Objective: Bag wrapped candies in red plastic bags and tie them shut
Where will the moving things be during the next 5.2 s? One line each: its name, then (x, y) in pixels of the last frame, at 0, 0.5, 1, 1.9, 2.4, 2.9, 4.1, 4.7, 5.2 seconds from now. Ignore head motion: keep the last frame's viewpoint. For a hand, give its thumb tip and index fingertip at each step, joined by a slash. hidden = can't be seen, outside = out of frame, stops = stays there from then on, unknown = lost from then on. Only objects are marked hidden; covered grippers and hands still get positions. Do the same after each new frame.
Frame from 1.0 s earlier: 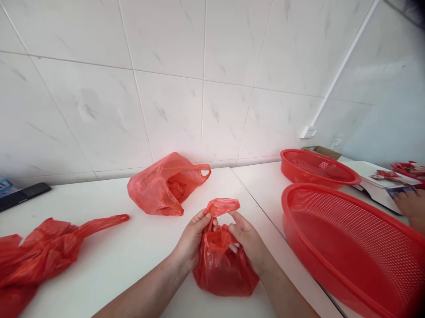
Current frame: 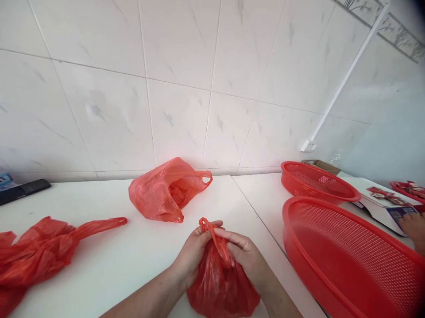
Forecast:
red plastic bag filled with candies: (222, 283) (227, 287) (231, 284) (231, 263) (75, 268) stops
red plastic bag with loop handles: hidden hidden hidden hidden hidden hidden (208, 201) (234, 227) (213, 212)
red plastic bag holding spare bags: (166, 190) (166, 190) (166, 190) (166, 190) (166, 190) (166, 190) (173, 178) (171, 184) (171, 184)
left hand: (218, 228)/(221, 223) (233, 245)/(235, 258) (224, 250)/(237, 248) (227, 305)/(232, 277) outside/(76, 272) (175, 204)/(152, 179) (169, 192)/(165, 182) (216, 219)/(217, 222) (203, 205)/(200, 209)
right hand: (226, 242)/(216, 230) (228, 241)/(228, 244) (236, 232)/(227, 229) (252, 221)/(245, 223) (241, 227)/(238, 225) (222, 231)/(217, 221) (221, 202)/(221, 207) (247, 223)/(247, 230) (243, 221)/(236, 216)

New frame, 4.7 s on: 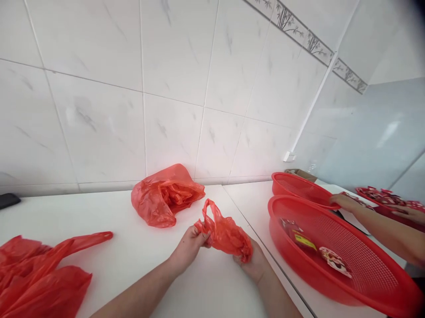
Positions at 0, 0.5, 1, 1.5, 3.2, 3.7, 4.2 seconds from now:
red plastic bag with loop handles: (228, 236) (208, 222) (218, 222) (226, 228) (227, 237) (220, 249) (220, 263)
left hand: (212, 229)/(212, 232) (198, 215)/(195, 219) (202, 230)/(194, 226) (185, 213)/(185, 210) (196, 212)/(195, 211) (205, 250)/(216, 233) unknown
right hand: (240, 232)/(240, 238) (236, 230)/(229, 225) (239, 236)/(239, 228) (257, 225)/(251, 225) unknown

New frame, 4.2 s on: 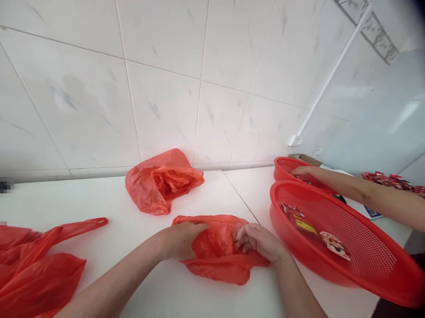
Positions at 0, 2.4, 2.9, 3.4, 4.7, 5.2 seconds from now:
red plastic bag with loop handles: (218, 247) (228, 237) (231, 238) (232, 244) (230, 243) (229, 242)
yellow and red candy packets: (319, 236) hidden (296, 217) (301, 193) (239, 247) (239, 247)
small dark red wrapped candies: (292, 211) (292, 211) (292, 211) (292, 211) (292, 211) (292, 202)

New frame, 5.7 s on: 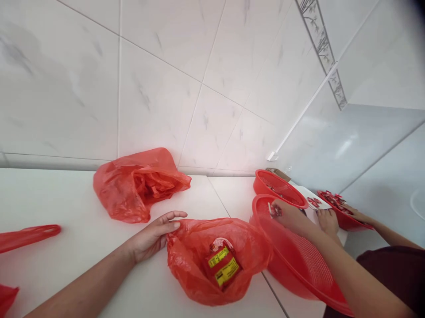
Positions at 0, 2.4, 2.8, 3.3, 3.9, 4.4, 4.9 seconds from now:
red plastic bag with loop handles: (215, 259) (229, 288) (212, 262) (213, 270) (211, 281) (212, 280) (215, 286)
left hand: (181, 224)/(185, 215) (219, 236)/(217, 224) (192, 219)/(193, 221) (208, 218)/(205, 223) (225, 246)/(221, 220) (205, 217)/(213, 226) (224, 244)/(226, 242)

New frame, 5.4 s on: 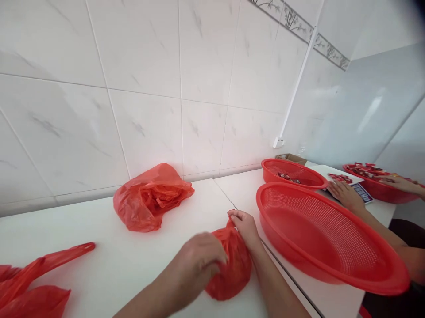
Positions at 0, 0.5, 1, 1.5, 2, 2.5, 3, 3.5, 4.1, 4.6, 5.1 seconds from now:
red plastic bag with loop handles: (230, 265) (237, 257) (171, 277) outside hidden hidden hidden hidden hidden hidden hidden
empty red plastic bag: hidden hidden hidden hidden hidden (192, 228) (206, 220) (228, 219) (223, 228) (204, 226) (217, 220)
red plastic bag holding spare bags: (151, 197) (151, 197) (151, 197) (151, 197) (155, 193) (173, 213) (178, 200) (183, 195) (158, 195) stops
left hand: (219, 263)/(231, 276) (248, 304)/(241, 248) (153, 291)/(173, 270) (73, 273)/(77, 240) (174, 196)/(174, 189) (191, 236)/(199, 234) (189, 222)/(192, 200) (199, 210)/(200, 199) (218, 225)/(222, 226) (197, 220)/(199, 218) (184, 219)/(184, 208)
right hand: (232, 216)/(229, 214) (230, 218)/(227, 217) (218, 225)/(216, 224) (215, 227)/(213, 226) (216, 227)/(213, 226) (204, 225)/(201, 218) (215, 227)/(213, 215) (237, 206)/(227, 210) (236, 207)/(224, 217) (219, 226)/(220, 221) (243, 210)/(239, 212)

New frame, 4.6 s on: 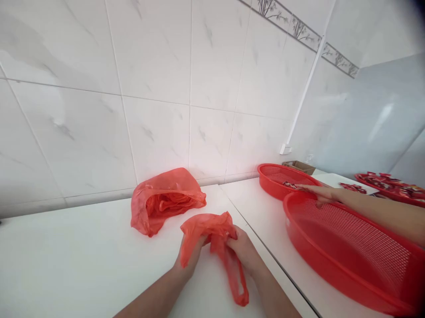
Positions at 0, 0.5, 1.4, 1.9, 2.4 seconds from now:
empty red plastic bag: (212, 235) (225, 229) (215, 240) (224, 264) (227, 287)
left hand: (205, 229)/(207, 227) (192, 227)/(191, 215) (210, 258)/(222, 260) (201, 273)/(217, 264) (186, 263)/(200, 266)
right hand: (227, 236)/(228, 230) (252, 219)/(248, 222) (244, 236)/(244, 235) (245, 271)/(241, 274) (261, 299)/(242, 283)

